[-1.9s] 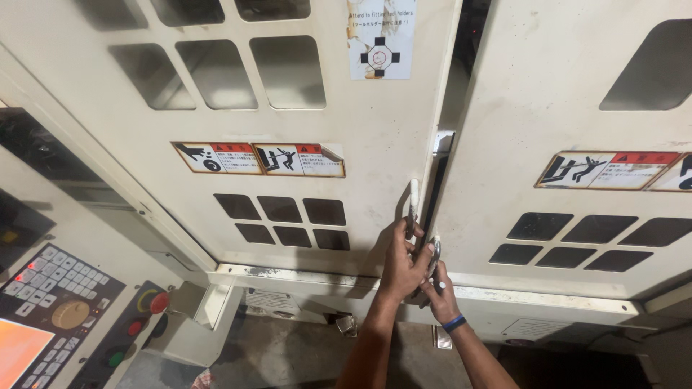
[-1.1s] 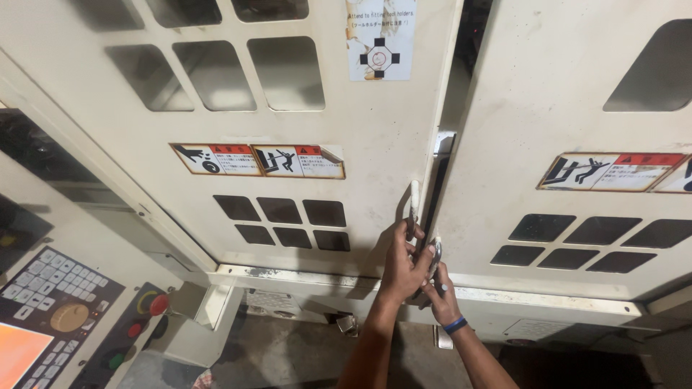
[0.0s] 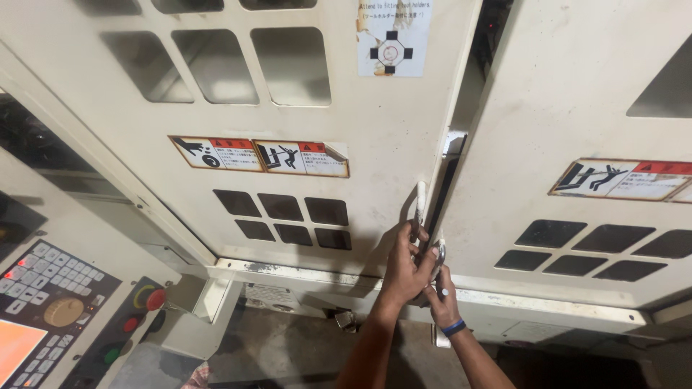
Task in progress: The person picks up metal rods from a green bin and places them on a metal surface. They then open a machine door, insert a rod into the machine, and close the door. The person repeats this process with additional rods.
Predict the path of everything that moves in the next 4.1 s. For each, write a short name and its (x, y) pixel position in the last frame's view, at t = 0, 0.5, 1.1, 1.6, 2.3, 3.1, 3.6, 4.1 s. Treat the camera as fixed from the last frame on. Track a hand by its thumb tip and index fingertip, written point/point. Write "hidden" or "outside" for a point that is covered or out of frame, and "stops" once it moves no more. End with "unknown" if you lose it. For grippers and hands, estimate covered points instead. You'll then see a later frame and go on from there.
cream sliding machine door with windows and warning stickers: (605, 178) (603, 173) (608, 177) (608, 178) (597, 177) (574, 165) (574, 164) (580, 162)
left hand: (434, 250)/(417, 221) (432, 247)/(416, 221) (433, 246)/(417, 222) (433, 249)/(419, 224) (442, 240)/(425, 224) (454, 258)/(395, 213) (445, 250)/(405, 216) (446, 247)/(410, 212)

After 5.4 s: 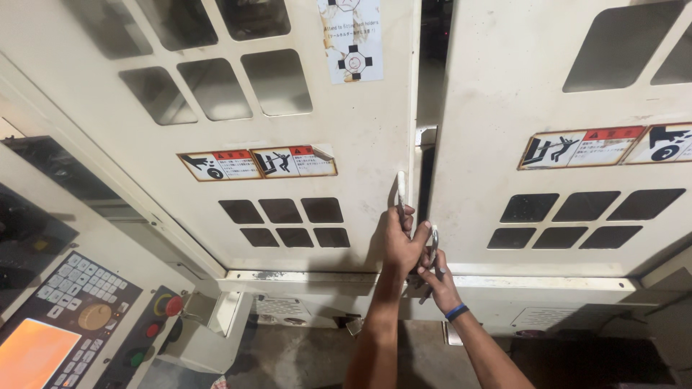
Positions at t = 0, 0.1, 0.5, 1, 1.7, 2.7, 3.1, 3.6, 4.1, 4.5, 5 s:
left hand: (427, 225)/(411, 212) (429, 225)/(410, 210) (440, 240)/(397, 203) (434, 238)/(394, 204) (430, 238)/(400, 208) stops
right hand: (422, 270)/(424, 254) (420, 271)/(423, 255) (417, 274)/(428, 243) (420, 271)/(433, 242) (417, 275)/(420, 251) stops

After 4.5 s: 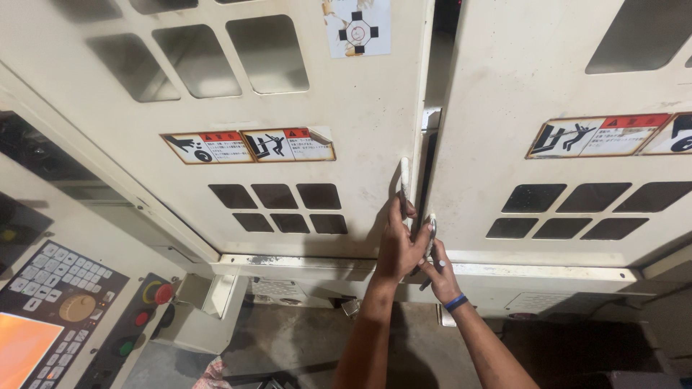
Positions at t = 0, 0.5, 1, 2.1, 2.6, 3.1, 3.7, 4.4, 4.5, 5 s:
cream sliding machine door with white tool-holder notice: (274, 144) (275, 144) (275, 143) (273, 145) (273, 145) (276, 145) (276, 140) (279, 144) (280, 140) (261, 151)
cream sliding machine door with windows and warning stickers: (577, 137) (576, 136) (580, 136) (580, 136) (586, 139) (586, 144) (593, 140) (587, 142) (590, 141) (614, 133)
metal rod: (435, 269) (435, 269) (435, 270) (438, 262) (433, 260) (434, 261) (433, 260) (435, 259) (437, 258) (462, 260)
left hand: (429, 226)/(403, 196) (428, 226)/(402, 195) (429, 227)/(400, 195) (428, 225)/(403, 197) (429, 218)/(413, 200) (427, 210)/(415, 206) (427, 209)/(416, 204) (428, 210)/(417, 206) (429, 209)/(419, 205) (410, 209)/(399, 208)
right hand: (420, 261)/(424, 236) (420, 260)/(424, 236) (421, 262)/(426, 235) (426, 253)/(422, 231) (427, 252)/(418, 238) (426, 252)/(421, 251) (426, 250)/(420, 245) (425, 248)/(421, 248) (427, 247)/(423, 247) (449, 249)/(446, 245)

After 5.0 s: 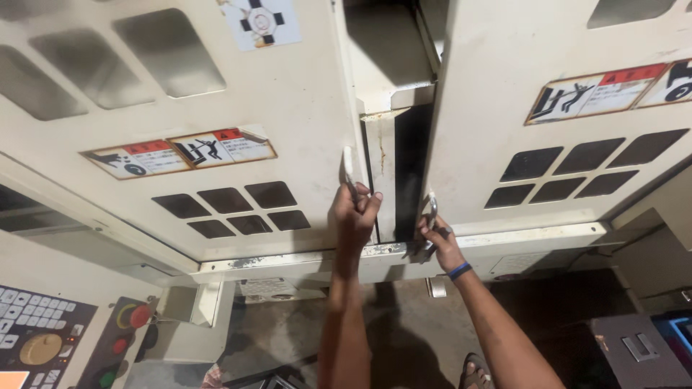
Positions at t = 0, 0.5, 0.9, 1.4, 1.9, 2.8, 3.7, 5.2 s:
cream sliding machine door with white tool-holder notice: (209, 149) (177, 148) (178, 148) (189, 143) (194, 140) (218, 139) stops
cream sliding machine door with windows and warning stickers: (576, 97) (643, 104) (635, 103) (624, 108) (625, 110) (559, 109) (545, 106) (538, 101)
metal rod: (437, 240) (468, 241) (464, 241) (456, 243) (455, 243) (415, 243) stops
left hand: (378, 195)/(367, 195) (346, 194)/(337, 199) (349, 193)/(339, 199) (358, 195)/(346, 197) (358, 189)/(348, 196) (386, 193)/(374, 190) (388, 197)/(376, 190) (389, 201)/(372, 183)
right hand: (423, 230)/(421, 226) (458, 231)/(456, 226) (455, 232)/(453, 227) (444, 234)/(444, 226) (443, 234)/(444, 224) (401, 237)/(400, 226) stops

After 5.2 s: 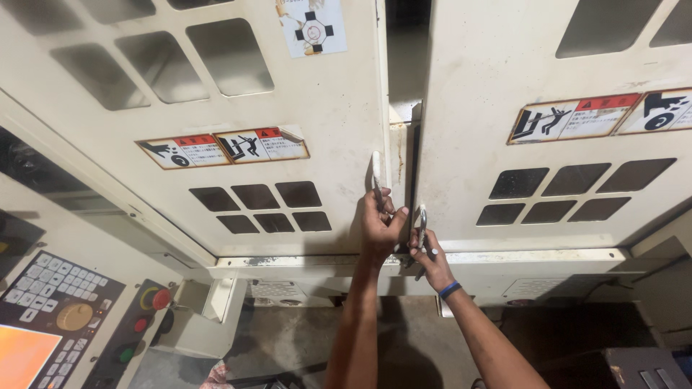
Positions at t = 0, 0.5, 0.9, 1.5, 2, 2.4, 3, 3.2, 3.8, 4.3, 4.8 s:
cream sliding machine door with white tool-holder notice: (249, 145) (248, 146) (250, 144) (250, 144) (251, 144) (251, 143) (220, 150) (199, 146) (163, 150) (191, 146) (202, 148)
cream sliding machine door with windows and warning stickers: (555, 120) (555, 121) (558, 122) (559, 121) (559, 120) (563, 121) (613, 122) (663, 120) (691, 147) outside (656, 122)
metal rod: (427, 257) (427, 259) (428, 258) (429, 259) (429, 258) (431, 258) (463, 257) (488, 257) (537, 259) (510, 259) (477, 259)
left hand: (404, 211)/(388, 193) (403, 212)/(388, 192) (404, 212)/(389, 192) (405, 212)/(390, 192) (405, 212)/(390, 191) (405, 211)/(392, 193) (370, 208)/(361, 197) (351, 207)/(339, 195) (321, 202)/(300, 196) (343, 203)/(331, 197) (356, 201)/(343, 198)
right hand: (412, 251)/(413, 233) (412, 251)/(413, 232) (413, 251)/(413, 233) (414, 252)/(414, 233) (415, 252)/(414, 232) (416, 251)/(416, 234) (446, 251)/(445, 238) (472, 250)/(472, 236) (526, 248)/(537, 236) (499, 248)/(501, 234) (459, 254)/(466, 236)

